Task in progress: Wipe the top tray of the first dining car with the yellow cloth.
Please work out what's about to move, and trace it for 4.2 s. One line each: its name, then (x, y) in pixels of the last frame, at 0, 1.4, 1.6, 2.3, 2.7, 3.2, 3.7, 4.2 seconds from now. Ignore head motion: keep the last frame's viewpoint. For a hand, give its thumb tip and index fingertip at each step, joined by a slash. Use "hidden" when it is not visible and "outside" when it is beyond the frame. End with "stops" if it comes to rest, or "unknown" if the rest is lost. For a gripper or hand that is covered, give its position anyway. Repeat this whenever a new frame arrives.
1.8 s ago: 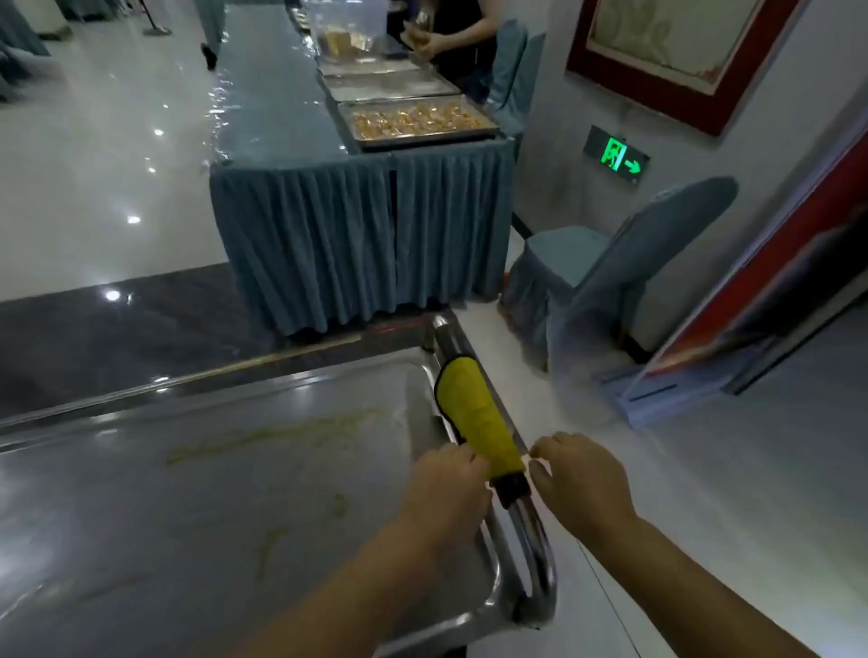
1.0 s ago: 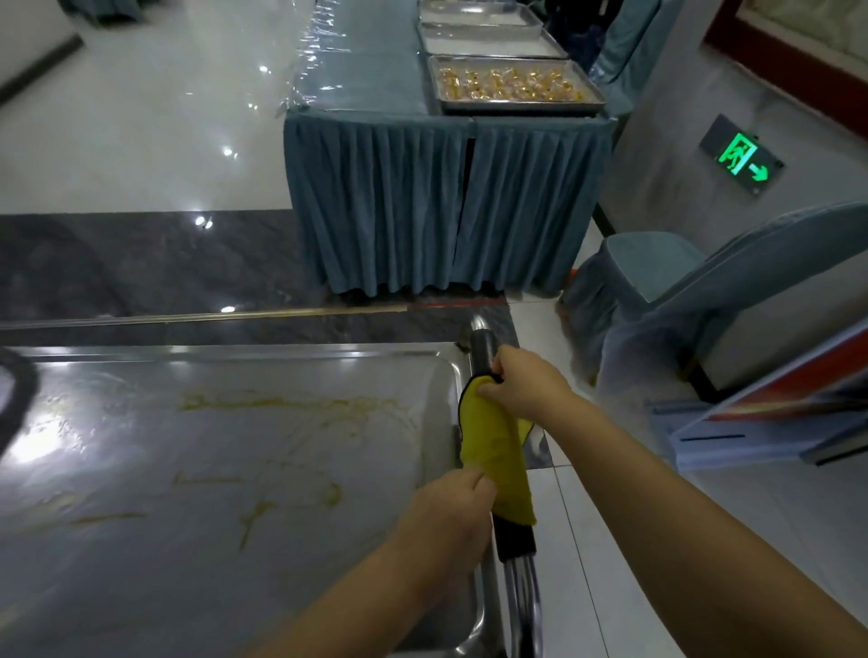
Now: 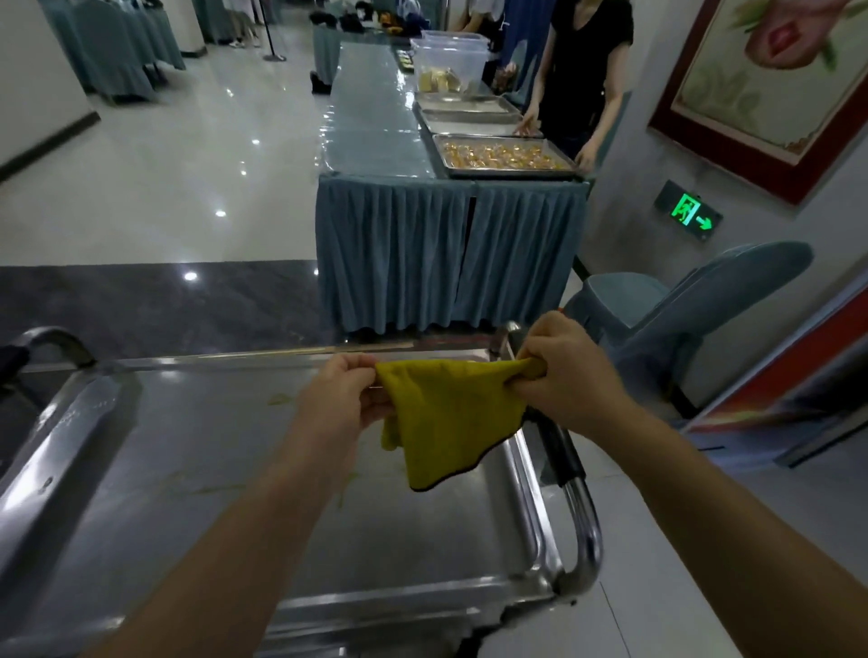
yellow cloth with black edging: (450, 411) (507, 548) (502, 490) (477, 427) (482, 539) (450, 392) (448, 483) (429, 437)
left hand: (372, 373)/(384, 365) (349, 542)/(324, 522) (347, 537)/(323, 515) (341, 537)/(323, 514) (336, 545)/(316, 521) (336, 537)/(319, 514) (332, 556)/(318, 520) (335, 547)/(318, 517)
right hand: (512, 381)/(520, 376) (478, 543)/(500, 500) (474, 479)/(491, 441) (447, 424)/(452, 393) (443, 556)/(449, 496) (416, 390)/(427, 362) (407, 493)/(415, 447) (390, 439)/(404, 402)

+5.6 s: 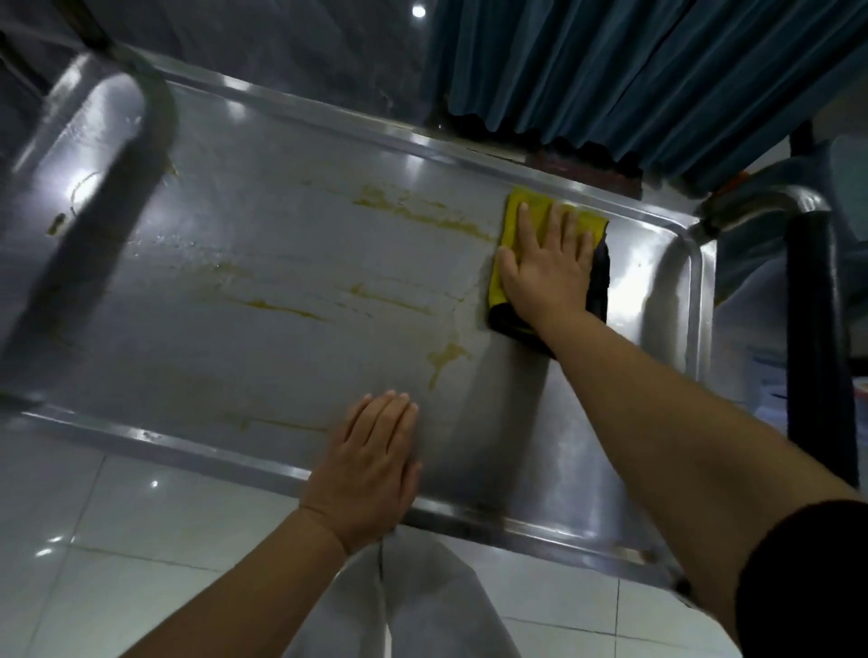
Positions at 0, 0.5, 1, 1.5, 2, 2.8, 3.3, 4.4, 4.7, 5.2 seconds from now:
yellow cloth with black edging: (549, 269) (519, 348) (488, 399) (507, 229) (424, 427) (454, 234) (399, 418) (319, 412) (331, 280) (315, 245)
left hand: (415, 457)/(407, 403) (402, 454)/(401, 405) (315, 415)/(286, 375) (316, 416)/(289, 372) (305, 420)/(283, 380) (295, 411)/(282, 374) (294, 415)/(287, 381) (190, 369)/(192, 333) (34, 307)/(37, 276) (7, 323)/(3, 278)
right hand: (505, 248)/(527, 205) (468, 336)/(486, 286) (435, 387)/(458, 331) (462, 212)/(484, 172) (368, 421)/(393, 361) (404, 219)/(426, 173) (338, 420)/(353, 355) (258, 407)/(285, 343) (271, 265)/(305, 214) (262, 224)/(295, 179)

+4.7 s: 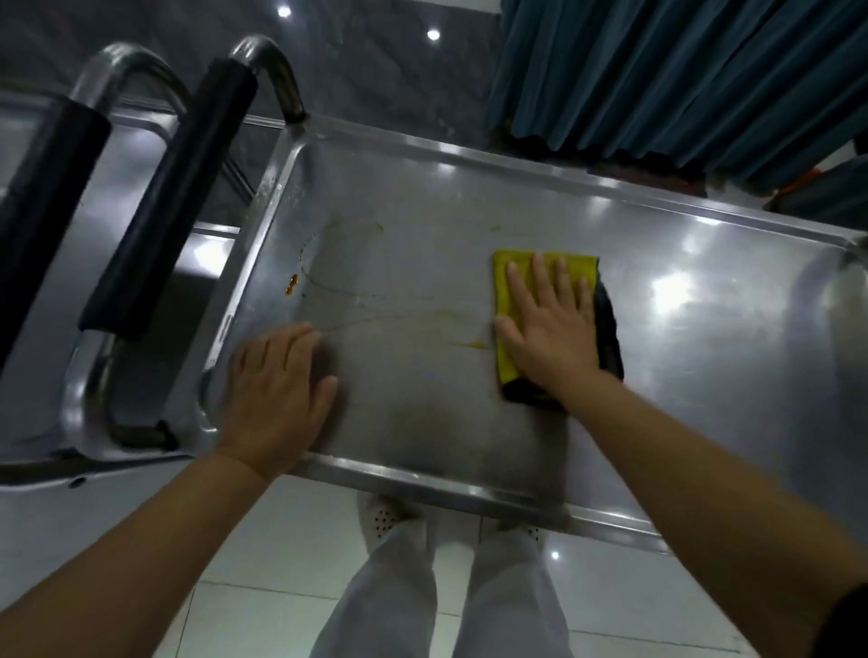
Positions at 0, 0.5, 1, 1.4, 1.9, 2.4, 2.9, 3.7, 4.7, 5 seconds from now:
yellow cloth with black edging: (553, 327) (530, 294) (491, 362) (504, 225) (446, 414) (460, 224) (405, 358) (405, 207) (374, 233) (369, 218)
left hand: (331, 375)/(311, 344) (294, 389)/(276, 347) (295, 390)/(274, 352) (297, 374)/(277, 345) (289, 385)/(274, 355) (290, 364)/(276, 343) (283, 376)/(265, 341) (286, 372)/(277, 338) (157, 255)/(112, 161) (147, 258)/(127, 179)
right hand: (500, 317)/(514, 266) (480, 278)/(501, 234) (436, 351)/(463, 298) (456, 205)/(483, 167) (386, 408)/(413, 350) (410, 212)/(436, 168) (344, 355)/(370, 297) (352, 194)/(377, 150) (320, 217)/(344, 169) (311, 204)/(335, 157)

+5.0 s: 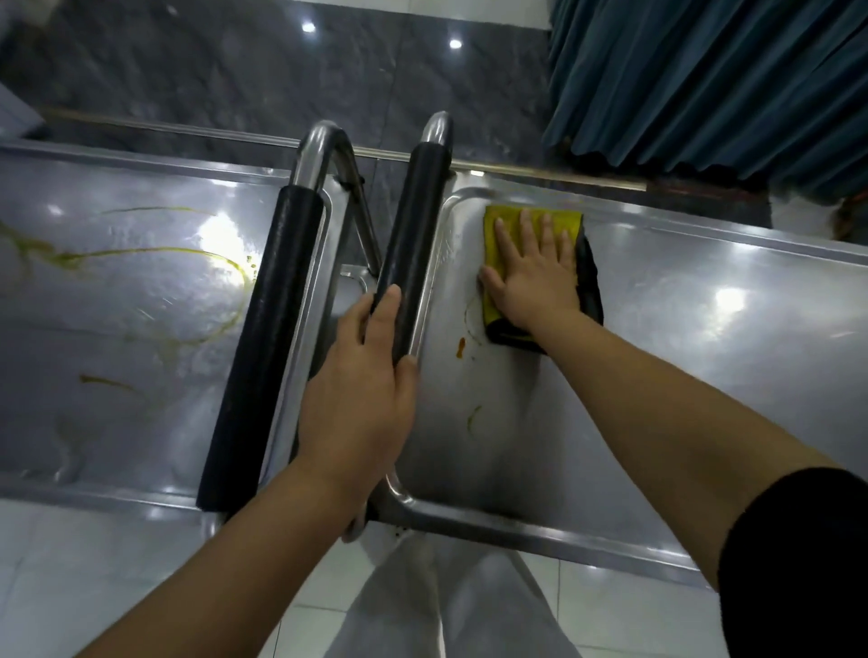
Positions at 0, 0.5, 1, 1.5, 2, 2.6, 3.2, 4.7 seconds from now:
yellow cloth with black edging: (538, 277) (494, 429) (499, 224) (476, 398) (490, 242) (435, 486) (631, 557) (435, 501)
left hand: (411, 350)/(394, 276) (410, 356)/(393, 285) (411, 352)/(396, 283) (413, 364)/(396, 292) (412, 362)/(395, 295) (409, 361)/(392, 302) (410, 374)/(393, 309) (414, 372)/(397, 307)
right hand: (482, 265)/(501, 218) (434, 432)/(444, 368) (445, 223)/(462, 175) (430, 424)/(412, 366) (442, 235)/(447, 189) (371, 489)/(372, 431) (595, 575)/(585, 519) (392, 551)/(403, 491)

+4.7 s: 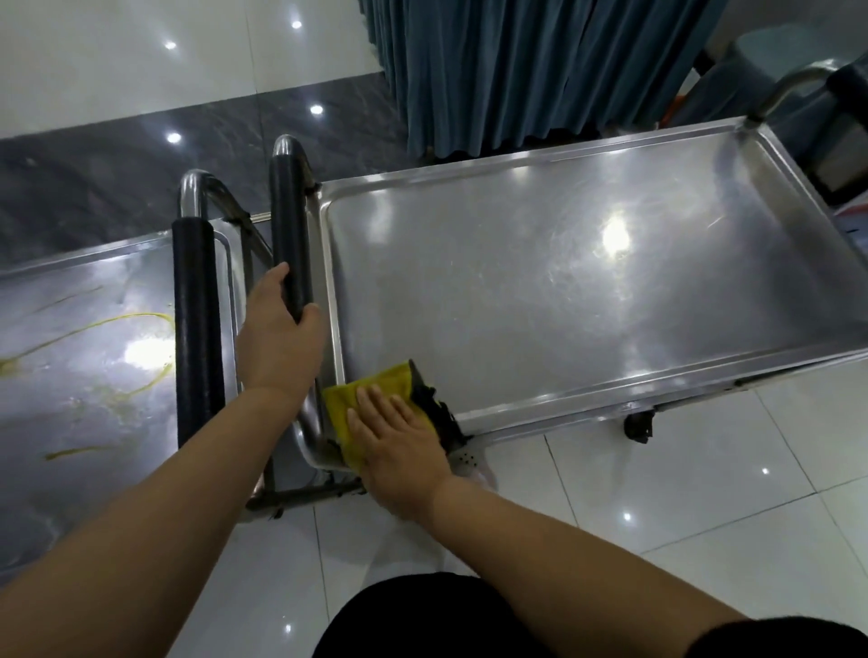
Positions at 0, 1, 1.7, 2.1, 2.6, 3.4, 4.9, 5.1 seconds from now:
yellow cloth with black edging: (387, 419) (420, 357) (579, 282) (393, 301) (526, 242) (373, 260) (428, 189) (369, 195)
left hand: (313, 301)/(283, 261) (314, 297)/(283, 259) (319, 303)/(284, 257) (319, 300)/(285, 255) (322, 264)/(285, 207) (303, 237)/(284, 174) (304, 229)/(282, 164) (316, 240)/(285, 179)
right hand: (363, 465)/(361, 426) (376, 355)/(381, 311) (536, 272)/(562, 239) (348, 309)/(358, 261) (488, 241)/(505, 207) (333, 273)/(332, 231) (383, 172)/(402, 165) (324, 182)/(339, 177)

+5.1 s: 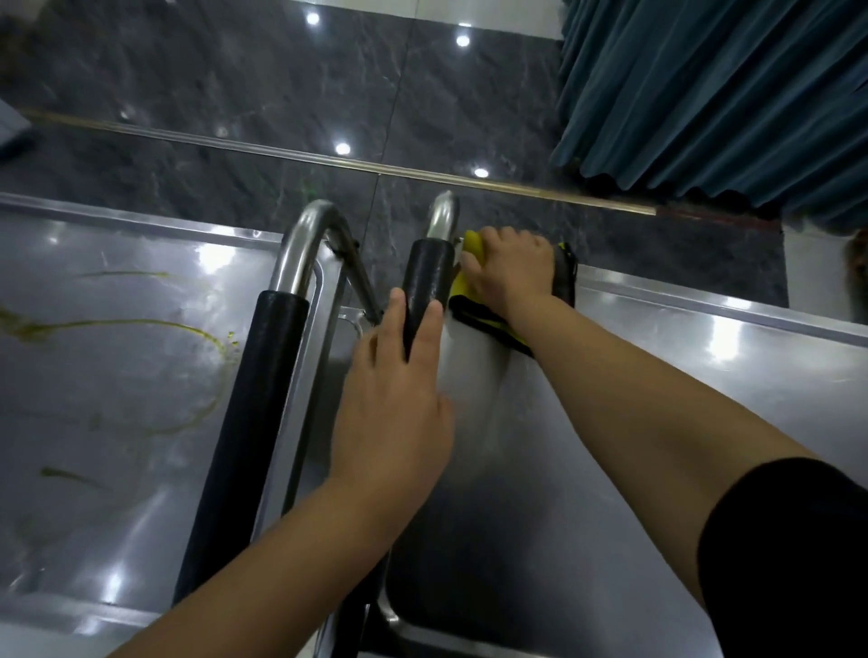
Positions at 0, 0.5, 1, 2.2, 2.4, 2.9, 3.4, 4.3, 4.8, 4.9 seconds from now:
yellow cloth with black edging: (513, 285) (694, 326) outside outside outside (856, 454) outside outside outside outside
left hand: (435, 392)/(429, 298) (666, 399)/(673, 326) outside (791, 573)/(741, 521) (800, 575)/(751, 520) (780, 571)/(728, 519) (790, 579)/(743, 522) (775, 586)/(735, 527) (776, 582)/(765, 525) (765, 589)/(762, 532)
right hand: (465, 252)/(485, 243) (655, 285)/(669, 284) outside (851, 420)/(859, 366) outside (803, 445)/(828, 391) outside outside outside outside

